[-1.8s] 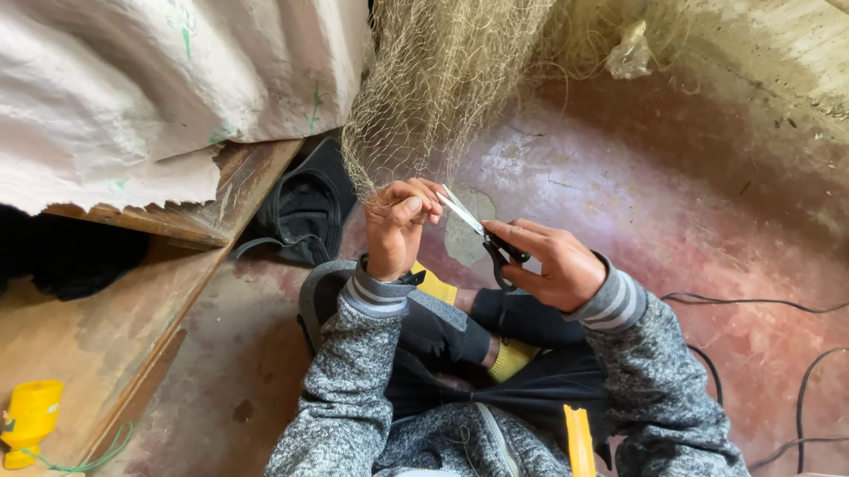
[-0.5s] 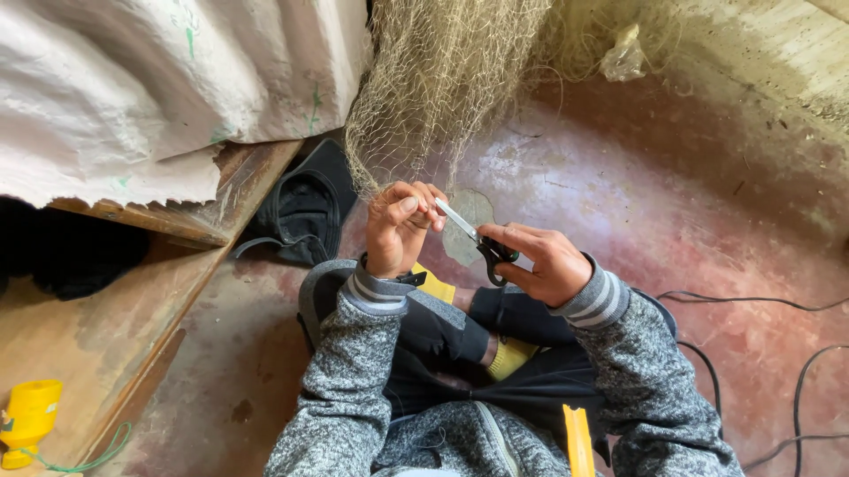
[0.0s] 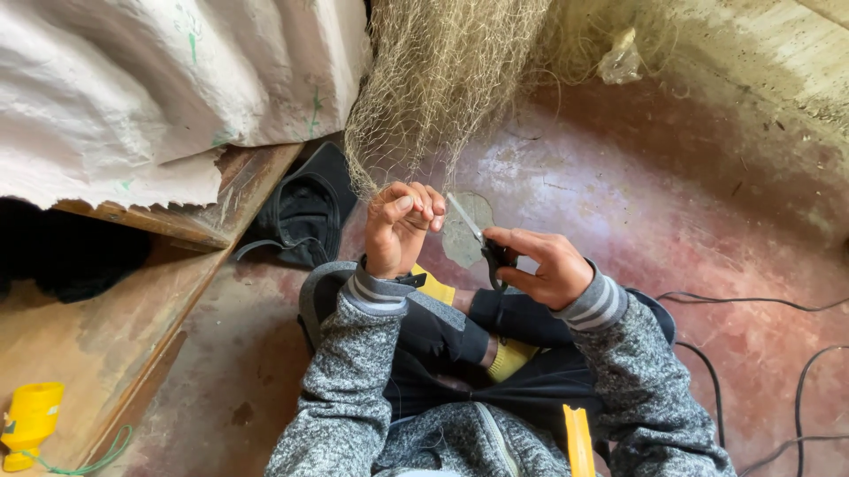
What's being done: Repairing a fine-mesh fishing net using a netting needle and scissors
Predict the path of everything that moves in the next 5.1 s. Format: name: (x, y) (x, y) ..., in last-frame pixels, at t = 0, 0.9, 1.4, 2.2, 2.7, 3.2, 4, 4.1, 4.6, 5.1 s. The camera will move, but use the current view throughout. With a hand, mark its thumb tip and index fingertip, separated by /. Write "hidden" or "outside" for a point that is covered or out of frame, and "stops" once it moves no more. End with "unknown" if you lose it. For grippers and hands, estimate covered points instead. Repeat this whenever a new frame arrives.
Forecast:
black-handled scissors: (483, 241) (470, 238) (476, 239) (480, 247) (476, 252) (474, 238) (470, 229) (470, 228) (475, 218) (473, 214)
left hand: (409, 201)/(418, 214) (419, 206)/(428, 218) (419, 207)/(427, 218) (418, 204)/(426, 218) (426, 194)/(432, 209) (439, 192)/(449, 187) (433, 193)/(441, 186) (429, 193)/(437, 186) (424, 193)/(431, 186) (418, 189)/(427, 186)
right hand: (498, 271)/(486, 230) (487, 278)/(464, 232) (501, 278)/(472, 235) (501, 289)/(477, 244) (482, 288)/(480, 242) (478, 261)/(478, 228) (479, 250)/(473, 215) (482, 251)/(474, 214) (499, 232)/(481, 201) (496, 225)/(478, 198)

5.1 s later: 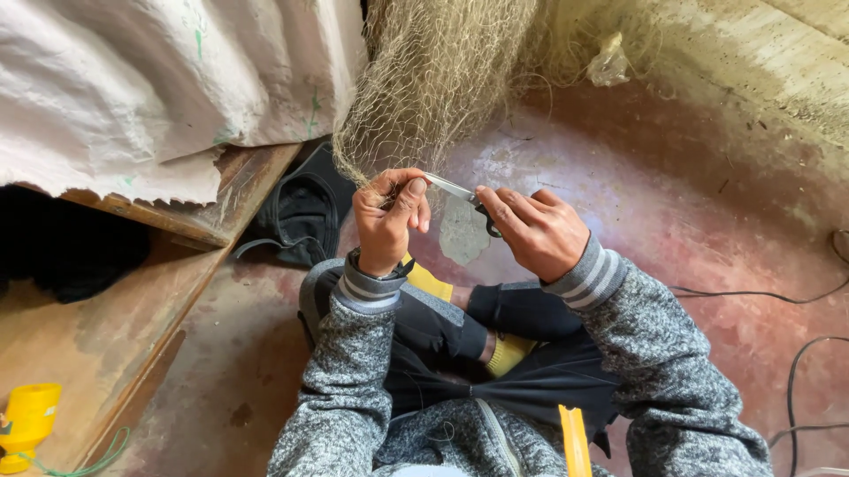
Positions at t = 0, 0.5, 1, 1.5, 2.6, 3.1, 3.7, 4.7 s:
black-handled scissors: (474, 200) (541, 206) (547, 224) (556, 256) hidden hidden hidden hidden
orange-yellow netting needle: (574, 441) (574, 441) (574, 441) (561, 420) (540, 180) (540, 181) (543, 184) (538, 190)
fine-mesh fishing net: (427, 80) (426, 75) (438, 70) (445, 78) (455, 86) (459, 87) stops
left hand: (418, 181)/(427, 177) (401, 175)/(413, 173) (408, 180)/(418, 181) (416, 196)/(423, 200) (410, 205)/(427, 200) (430, 214)/(444, 197) (433, 217)/(453, 195) (436, 221)/(455, 202)
right hand: (494, 215)/(477, 188) (542, 231)/(547, 190) (508, 241)/(514, 228) (511, 365)/(517, 368) (514, 185)/(506, 181) (512, 183)/(504, 179) (516, 184)/(508, 180) (509, 190)/(506, 188)

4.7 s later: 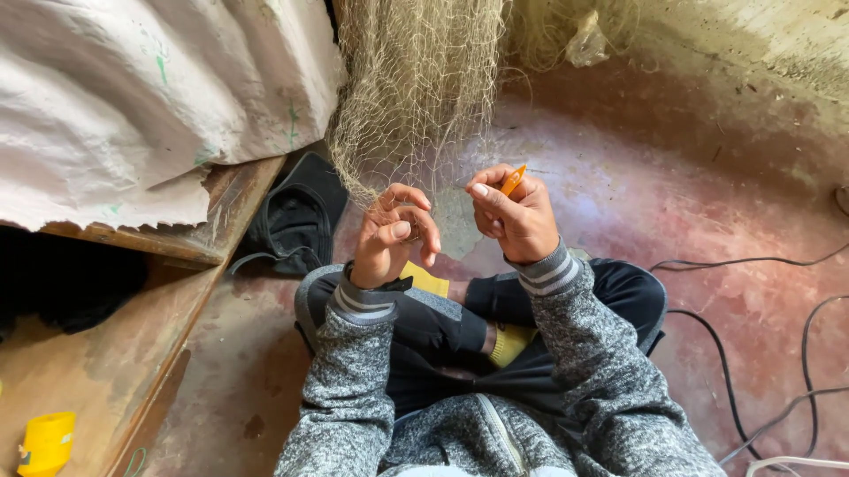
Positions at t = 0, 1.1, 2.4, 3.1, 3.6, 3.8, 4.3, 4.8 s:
orange-yellow netting needle: (511, 184) (519, 181) (505, 162) (521, 157) (519, 164) (520, 163) (521, 165) (505, 193)
left hand: (404, 227)/(423, 205) (406, 214)/(421, 198) (383, 198)/(390, 198) (393, 207)/(402, 206) stops
right hand: (476, 188)/(474, 186) (485, 183)/(480, 181) (468, 162)/(466, 161) (481, 155)/(479, 155) (480, 162)/(478, 161) (482, 163)/(479, 160) (484, 165)/(480, 153) (471, 190)/(464, 182)

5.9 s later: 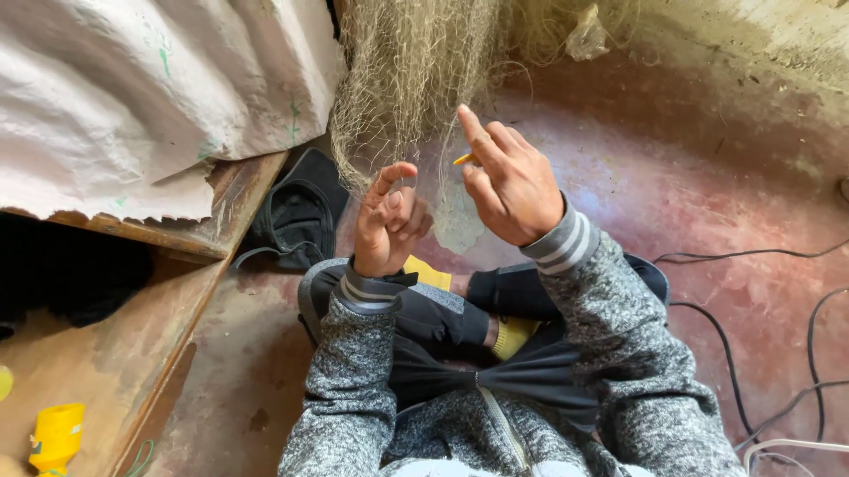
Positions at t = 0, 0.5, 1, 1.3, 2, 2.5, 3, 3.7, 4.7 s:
orange-yellow netting needle: (467, 159) (463, 157) (505, 158) (513, 161) (523, 171) (530, 172) (492, 167) (461, 179) (514, 177)
fine-mesh fishing net: (411, 82) (427, 80) (440, 85) (445, 82) (455, 75) (455, 77) (445, 79) (443, 80) (455, 87)
left hand: (399, 196)/(408, 174) (404, 194)/(412, 195) (421, 179)/(435, 170) (448, 172)/(450, 141) (452, 146)/(453, 137) (450, 164)/(452, 158) (454, 171)/(453, 168) (432, 184)/(436, 185) (399, 188)/(415, 186)
right hand: (469, 164)/(458, 111) (432, 169)/(420, 167) (470, 164)/(469, 170) (481, 165)/(476, 169) (486, 175)/(485, 183) (493, 174)/(491, 179) (503, 143)/(499, 148) (463, 153)/(469, 165) (466, 190)/(467, 192)

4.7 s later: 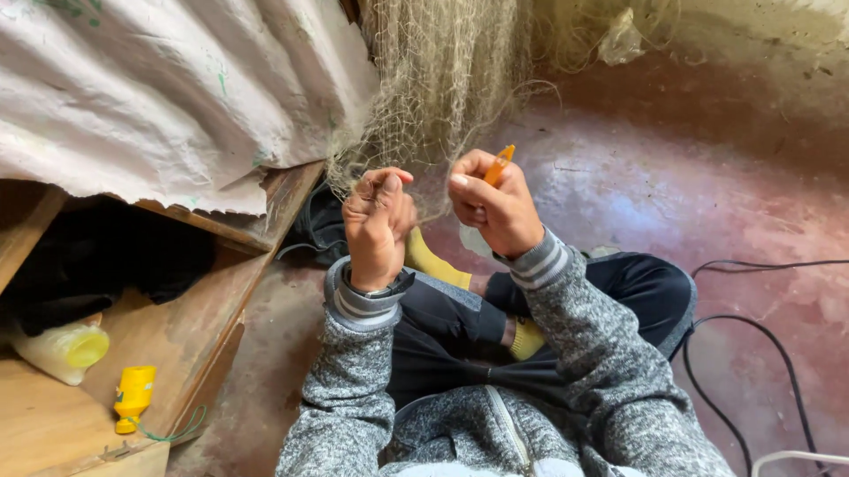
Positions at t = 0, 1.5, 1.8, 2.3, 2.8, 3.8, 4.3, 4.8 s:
orange-yellow netting needle: (497, 167) (512, 177) (482, 146) (413, 169) (425, 158) (478, 101) (503, 73) (439, 180)
fine-mesh fishing net: (438, 87) (443, 80) (438, 86) (422, 85) (427, 79) (425, 102) (421, 101) (425, 95)
left hand: (392, 178)/(408, 177) (411, 161)/(426, 151) (402, 167)/(414, 160) (388, 172)/(399, 170) (396, 174)/(403, 170) (403, 171)/(412, 172) (395, 169)/(403, 171) (390, 170)/(399, 172)
right hand: (453, 179)/(455, 182) (472, 173)/(471, 178) (489, 149)/(476, 139) (426, 165)/(422, 165) (401, 165)/(387, 169) unknown

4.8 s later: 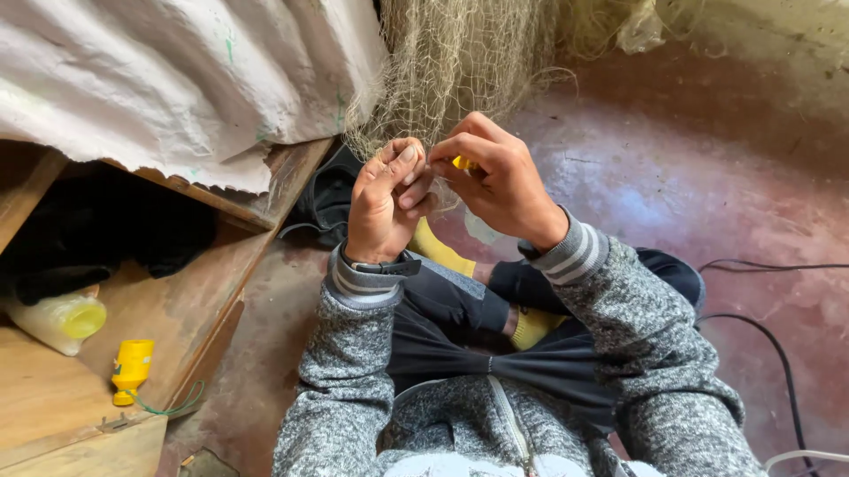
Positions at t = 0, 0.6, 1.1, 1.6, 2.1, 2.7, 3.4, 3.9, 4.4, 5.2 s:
orange-yellow netting needle: (463, 163) (460, 169) (616, 158) (516, 194) (485, 196) (545, 195) (515, 216) (478, 230) (486, 247) (509, 186)
fine-mesh fishing net: (454, 72) (450, 67) (445, 81) (458, 72) (448, 74) (449, 80) stops
left hand: (411, 150)/(420, 153) (427, 164)/(433, 160) (404, 160)/(407, 162) (423, 160)/(431, 158) (406, 166)/(408, 144) (409, 169)/(417, 175) (413, 177)/(419, 181) (419, 187)/(426, 191) (416, 171)/(432, 184) (445, 175)/(451, 175)
right hand: (435, 163)/(431, 157) (443, 145)/(433, 150) (551, 161)/(541, 154) (453, 174)/(449, 152) (456, 150)/(446, 152) (502, 165)/(483, 162) (477, 202)/(466, 175) (446, 196)/(429, 183) (451, 206)/(440, 200) (463, 177)/(455, 182)

